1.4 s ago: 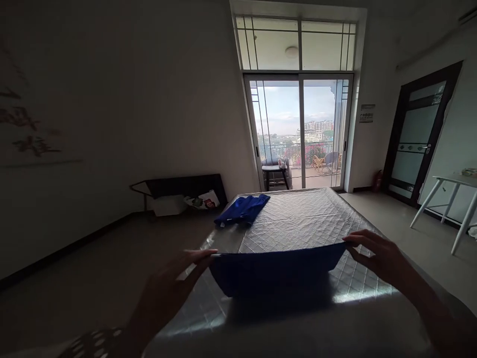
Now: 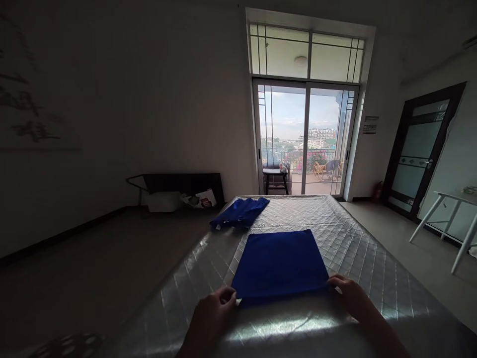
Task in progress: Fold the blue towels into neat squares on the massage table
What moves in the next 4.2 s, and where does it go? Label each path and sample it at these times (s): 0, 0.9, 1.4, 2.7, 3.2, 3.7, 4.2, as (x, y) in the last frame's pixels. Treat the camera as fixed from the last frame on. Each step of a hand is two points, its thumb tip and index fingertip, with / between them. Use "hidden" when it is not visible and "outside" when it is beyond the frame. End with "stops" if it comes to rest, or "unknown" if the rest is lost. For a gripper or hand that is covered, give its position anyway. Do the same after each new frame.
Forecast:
royal blue square towel: (281, 264) (277, 277) stops
left hand: (235, 293)/(238, 298) (226, 321)/(227, 323) (225, 319)/(225, 323) (279, 287)/(273, 271) (250, 293)/(238, 277) (248, 294)/(235, 278) (310, 264)/(306, 253)
right hand: (333, 288)/(321, 286) (340, 307)/(327, 309) (337, 307)/(329, 314) (313, 288)/(312, 270) (313, 279)/(314, 264) (302, 257)/(306, 246) (306, 259)/(307, 247)

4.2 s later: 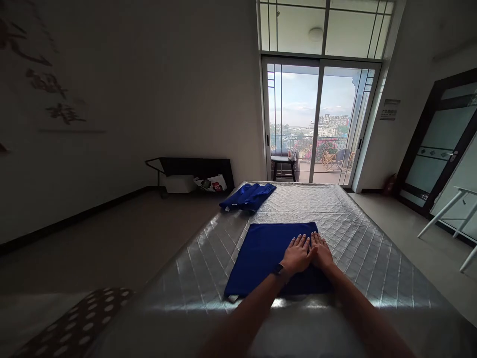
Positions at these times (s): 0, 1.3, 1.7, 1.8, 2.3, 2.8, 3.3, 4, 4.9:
left hand: (312, 249)/(309, 239) (285, 234)/(279, 227) (289, 236)/(287, 228) (280, 232)/(276, 226) (258, 230)/(252, 224) (290, 241)/(291, 233) unknown
right hand: (308, 245)/(310, 233) (304, 229)/(307, 222) (305, 229)/(308, 222) (304, 229)/(307, 222) (306, 229)/(309, 222) (304, 232)/(307, 224) (305, 231)/(308, 223) (305, 231)/(309, 223) (306, 246)/(311, 236)

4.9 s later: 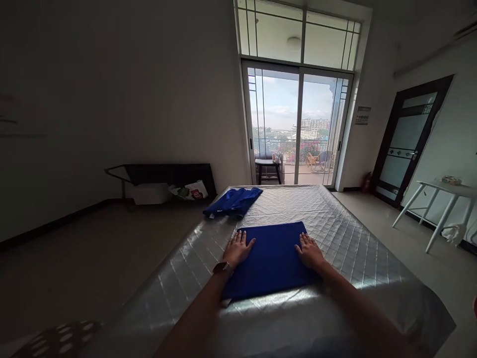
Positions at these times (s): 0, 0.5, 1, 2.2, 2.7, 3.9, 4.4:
right hand: (295, 244)/(300, 233) (298, 246)/(298, 235) (296, 244)/(300, 234) (292, 227)/(295, 220) (293, 231)/(295, 223) (294, 234)/(298, 226) (295, 247)/(298, 235)

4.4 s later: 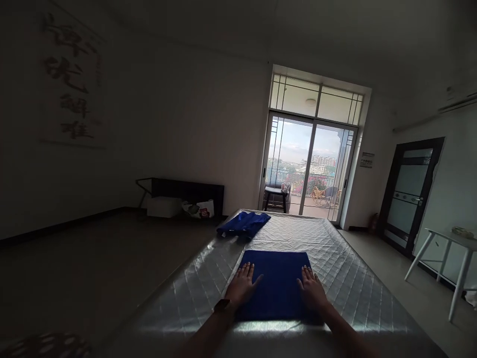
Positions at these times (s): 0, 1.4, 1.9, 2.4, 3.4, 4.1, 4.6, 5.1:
royal blue square towel: (275, 282) (275, 282) (275, 282) (278, 282) (280, 285) (310, 293) (304, 202) (300, 230)
right hand: (299, 278)/(302, 267) (299, 284)/(303, 272) (310, 305)/(306, 301) (322, 318)/(316, 321) (328, 287)/(320, 283) (352, 246)/(345, 244) (332, 199)/(330, 198) (327, 248)/(322, 245)

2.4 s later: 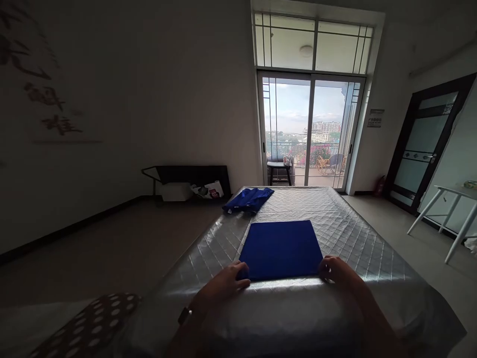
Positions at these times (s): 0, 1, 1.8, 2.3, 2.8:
royal blue square towel: (281, 248) (281, 252) (307, 262) (303, 173) (303, 201)
left hand: (249, 281)/(248, 277) (237, 254)/(242, 251) (265, 215)/(268, 216) (278, 166)/(278, 167) (285, 213)/(288, 215)
right hand: (324, 273)/(319, 276) (328, 250)/(321, 247) (352, 212)/(346, 209) (333, 166)/(332, 165) (330, 214)/(325, 212)

